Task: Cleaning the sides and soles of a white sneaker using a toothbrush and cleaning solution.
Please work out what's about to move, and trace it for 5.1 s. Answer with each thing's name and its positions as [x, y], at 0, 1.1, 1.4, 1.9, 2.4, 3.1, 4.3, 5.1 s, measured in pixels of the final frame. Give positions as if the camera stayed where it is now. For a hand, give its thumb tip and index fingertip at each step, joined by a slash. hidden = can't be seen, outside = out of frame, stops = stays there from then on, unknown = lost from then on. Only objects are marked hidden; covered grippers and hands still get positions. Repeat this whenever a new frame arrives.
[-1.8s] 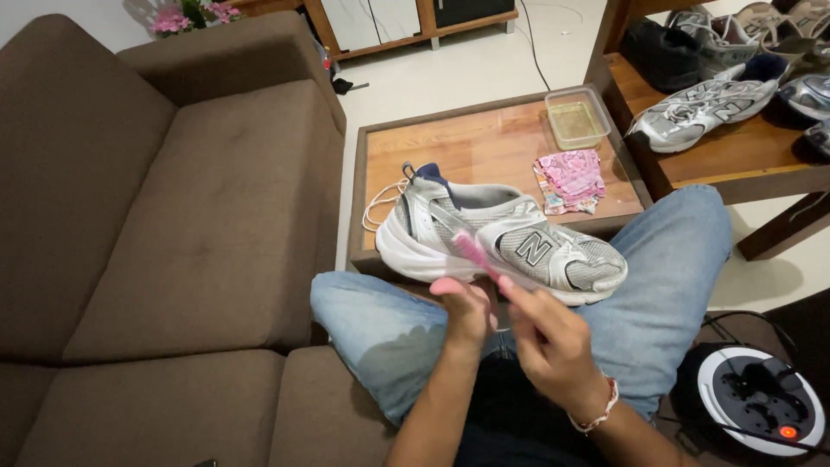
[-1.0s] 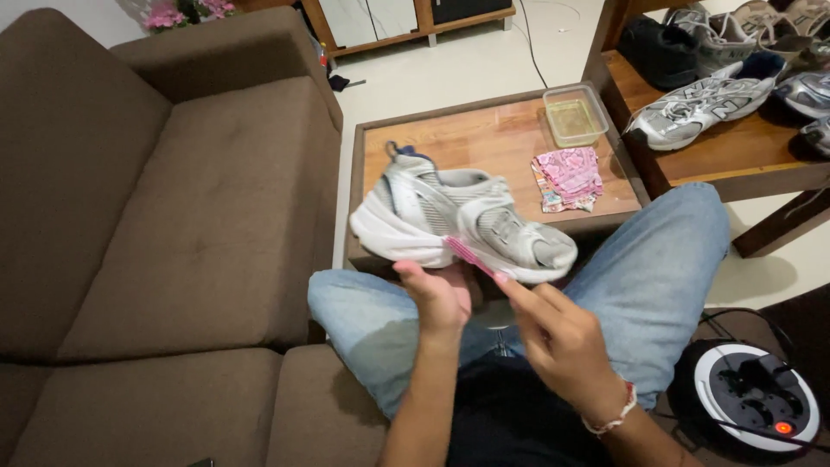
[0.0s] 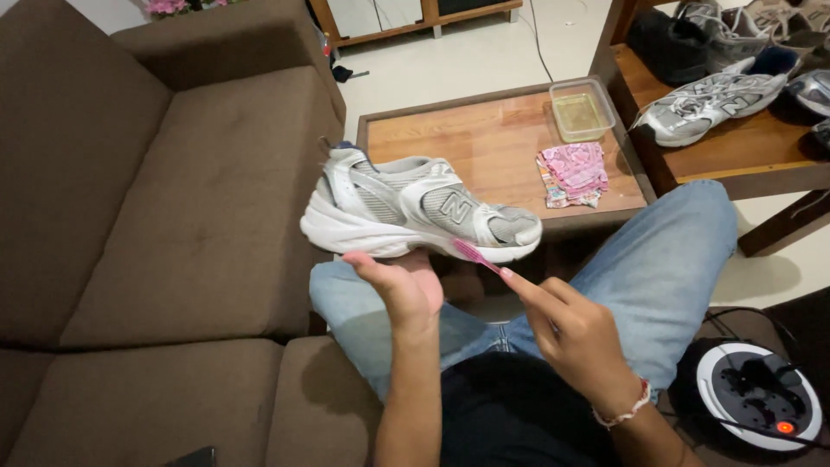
white and grey unlaced sneaker: [418, 210] [410, 219] [420, 218] [425, 219] [407, 220] [400, 226] [464, 216] [467, 216]
pink toothbrush: [493, 266] [506, 284] [501, 280] [504, 282] [511, 287] [509, 293] [484, 239] [501, 247]
left hand: [343, 262]/[371, 203] [315, 243]/[354, 187] [322, 242]/[361, 190] [326, 240]/[365, 190] [311, 246]/[351, 192] [309, 253]/[344, 202] [480, 268]/[406, 212] [491, 273]/[412, 219]
right hand: [532, 302]/[506, 271] [559, 308]/[526, 286] [555, 303]/[521, 284] [559, 304]/[524, 288] [567, 306]/[531, 289] [564, 310]/[527, 294] [520, 270]/[496, 244] [530, 289]/[517, 258]

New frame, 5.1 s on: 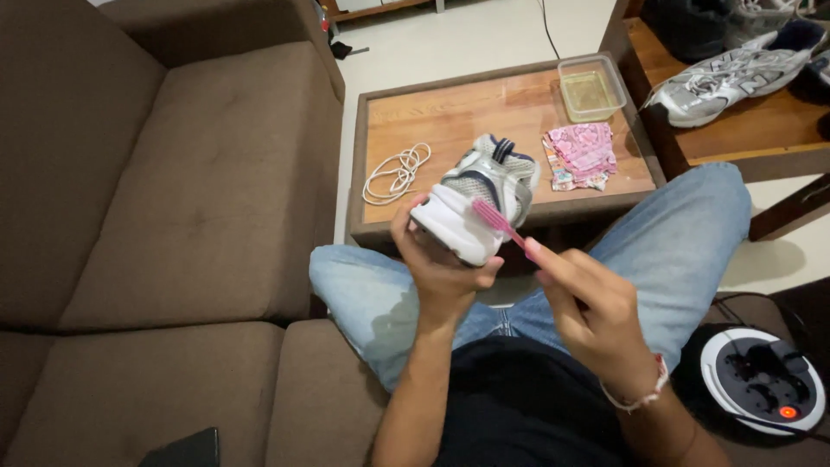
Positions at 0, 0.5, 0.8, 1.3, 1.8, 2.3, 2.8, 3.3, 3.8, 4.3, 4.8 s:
white and grey unlaced sneaker: [477, 200] [470, 217] [463, 216] [449, 215] [480, 211] [512, 196] [519, 224] [493, 199] [461, 217] [467, 214] [458, 181]
pink toothbrush: [512, 233] [528, 232] [529, 250] [585, 261] [600, 181] [626, 157] [591, 121] [521, 93] [603, 90] [599, 105] [581, 60]
left hand: [501, 261]/[419, 203] [498, 281]/[414, 216] [498, 274]/[411, 216] [504, 276]/[405, 227] [536, 293]/[509, 276] [502, 265]/[473, 237] [500, 321]/[482, 228] [525, 268]/[495, 230] [486, 276]/[475, 243] [493, 270]/[476, 242] [485, 246]/[467, 212]
right hand: [541, 277]/[530, 245] [556, 273]/[547, 244] [553, 279]/[541, 252] [574, 299]/[582, 253] [525, 279]/[571, 210] [599, 207]/[594, 180] [569, 165]/[565, 153] [517, 117]/[510, 128] [604, 123]/[604, 88] [591, 134]/[594, 111] [593, 92]/[591, 63]

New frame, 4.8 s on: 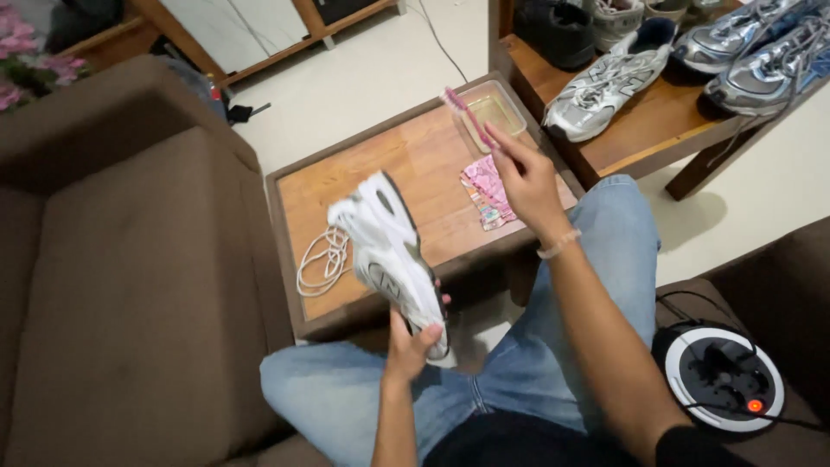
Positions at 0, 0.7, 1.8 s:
white and grey unlaced sneaker: [393, 259] [366, 310] [371, 309]
pink toothbrush: [475, 123] [427, 380] [442, 327]
left hand: [440, 325]/[413, 285] [446, 433]/[374, 354] [447, 413]/[337, 357]
right hand: [496, 152]/[485, 124] [490, 372]/[459, 372] [500, 348]/[467, 348]

